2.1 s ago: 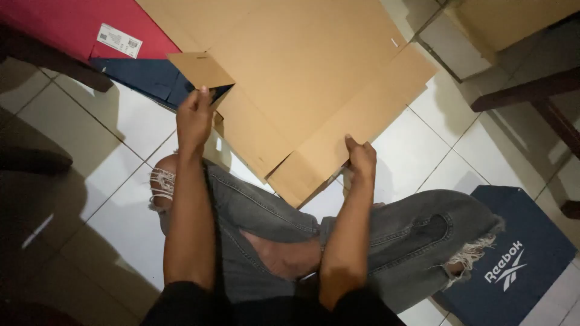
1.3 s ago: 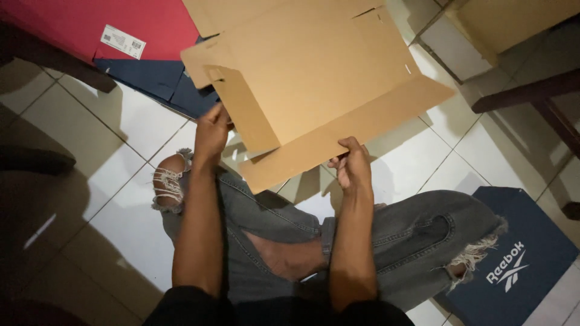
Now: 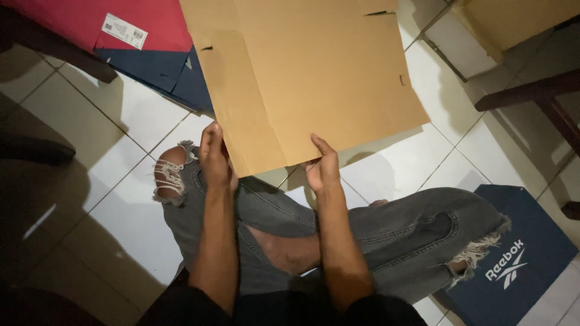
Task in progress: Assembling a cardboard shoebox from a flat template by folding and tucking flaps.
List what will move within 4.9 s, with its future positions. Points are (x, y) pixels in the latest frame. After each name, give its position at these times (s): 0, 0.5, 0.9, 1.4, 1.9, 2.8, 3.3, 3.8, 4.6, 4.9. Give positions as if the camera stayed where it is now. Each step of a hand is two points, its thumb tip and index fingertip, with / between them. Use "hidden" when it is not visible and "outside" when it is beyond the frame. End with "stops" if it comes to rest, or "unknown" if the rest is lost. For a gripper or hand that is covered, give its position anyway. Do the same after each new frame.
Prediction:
brown cardboard shoebox: (299, 54) (296, 51) (299, 52) (296, 54) (293, 55) (288, 57) (287, 57) (284, 55) (284, 63) (286, 66)
left hand: (217, 127)/(221, 123) (202, 122)/(197, 102) (201, 116)/(197, 96) (204, 98)/(203, 98) (194, 104)/(196, 90) (198, 102)/(200, 99) (198, 100)/(201, 98) (212, 95)/(211, 103) (213, 97)/(217, 108) (208, 97)/(214, 103)
right hand: (313, 137)/(310, 134) (368, 138)/(378, 138) (392, 129)/(405, 127) (417, 105)/(399, 93) (416, 115)/(410, 98) (383, 118)/(389, 111) (418, 116)/(384, 106) (413, 96)/(376, 92) (372, 105)/(351, 106) (383, 103)/(360, 119)

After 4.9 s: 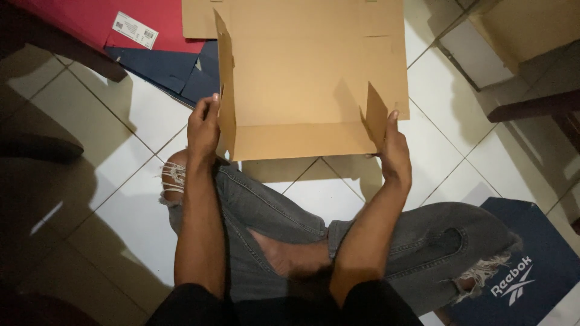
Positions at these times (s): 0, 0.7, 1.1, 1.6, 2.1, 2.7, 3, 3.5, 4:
brown cardboard shoebox: (299, 65) (298, 62) (301, 60) (304, 58) (317, 82) (324, 83) (330, 86) stops
left hand: (217, 95)/(222, 101) (238, 106)/(229, 98) (236, 99)/(230, 105) (236, 102)/(236, 104) (264, 148)/(255, 144) (274, 163)/(268, 151) (287, 173)/(281, 161) (285, 171)/(282, 163) (274, 169)/(268, 149)
right hand: (399, 108)/(372, 123) (398, 102)/(376, 108) (408, 107)/(389, 104) (408, 104)/(387, 106) (412, 138)/(399, 144) (300, 149)/(303, 136) (287, 161)/(287, 146) (289, 161)/(287, 147) (292, 157)/(294, 150)

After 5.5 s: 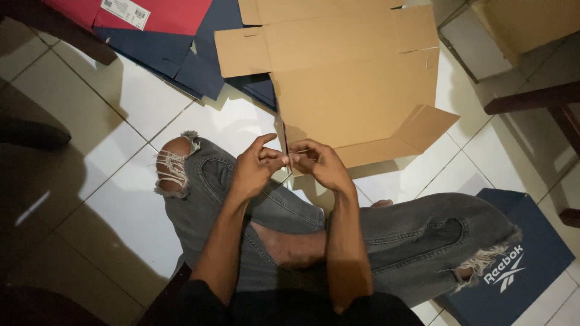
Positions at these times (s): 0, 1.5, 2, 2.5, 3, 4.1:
brown cardboard shoebox: (335, 74) (292, 66) (276, 63) (270, 59) stops
left hand: (286, 160)/(274, 135) (209, 102)/(196, 93) (311, 143)/(311, 135) (299, 141)/(296, 138) (297, 142)/(295, 149) (288, 153)/(296, 140)
right hand: (295, 157)/(289, 148) (345, 136)/(351, 132) (342, 143)/(344, 137) (321, 167)/(324, 145) (302, 162)/(318, 133) (298, 154)/(313, 136)

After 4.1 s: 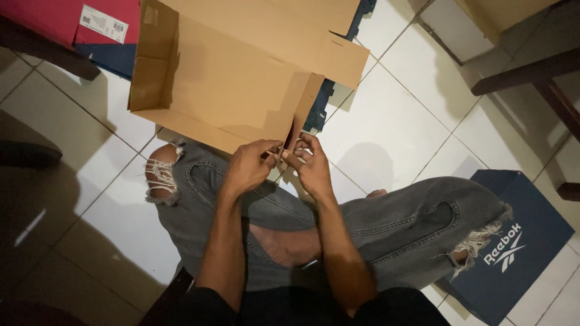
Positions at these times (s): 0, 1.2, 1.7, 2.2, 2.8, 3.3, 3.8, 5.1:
brown cardboard shoebox: (246, 60) (248, 63) (295, 79) (310, 87) (332, 89) (321, 103) (321, 103) (301, 84)
left hand: (274, 154)/(282, 140) (294, 161)/(298, 132) (222, 124)/(214, 115) (260, 152)/(255, 123) (246, 134)/(237, 130) (236, 120)/(224, 112) (267, 130)/(225, 100) (221, 75)/(221, 62)
right hand: (284, 155)/(298, 135) (307, 148)/(311, 138) (380, 136)/(383, 130) (372, 124)/(389, 124) (296, 152)/(292, 130) (281, 182)/(276, 156) (274, 177)/(273, 155) (407, 66)/(399, 93)

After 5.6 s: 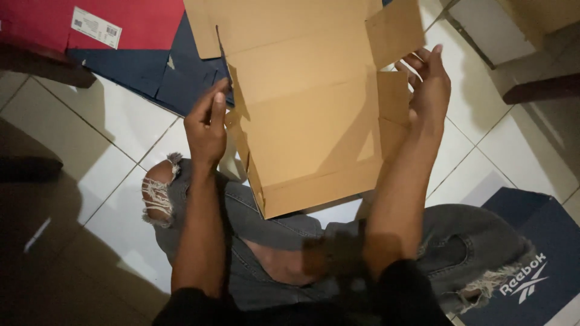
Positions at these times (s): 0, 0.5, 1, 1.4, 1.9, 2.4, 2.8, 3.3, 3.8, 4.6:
brown cardboard shoebox: (313, 95) (305, 101) (312, 101) (310, 95) (312, 96) (311, 109) stops
left hand: (220, 96)/(225, 83) (223, 96)/(221, 79) (215, 97)/(216, 77) (228, 99)/(221, 66) (234, 107)/(239, 98) (244, 128)/(247, 124) (245, 138)/(251, 134) (240, 138)/(208, 111) (234, 142)/(204, 110) (240, 135)/(228, 122)
right hand: (440, 46)/(410, 45) (378, 66)/(379, 69) (409, 85)/(411, 73) (383, 107)/(415, 87) (375, 94)/(412, 93) (338, 117)/(340, 103) (256, 146)/(254, 126) (261, 152)/(252, 127) (259, 155)/(251, 128) (253, 160)/(250, 128)

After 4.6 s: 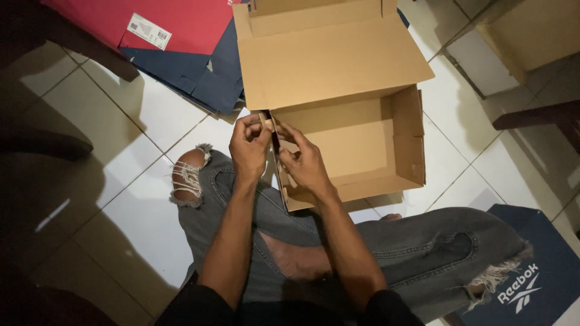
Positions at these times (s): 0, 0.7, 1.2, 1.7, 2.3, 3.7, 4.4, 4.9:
brown cardboard shoebox: (335, 110) (339, 115) (340, 116) (339, 115) (340, 115) (347, 117) (351, 119) (351, 121)
left hand: (269, 129)/(260, 118) (273, 131)/(267, 122) (273, 126)/(272, 125) (276, 127)/(274, 124) (278, 130)/(273, 111) (281, 142)/(278, 127) (285, 148)/(276, 118) (274, 146)/(279, 117)
right hand: (281, 150)/(281, 122) (279, 155)/(283, 123) (278, 156)/(284, 125) (273, 155)/(277, 128) (275, 157)/(280, 129) (290, 166)/(288, 156) (291, 157)/(279, 137) (290, 142)/(289, 98)

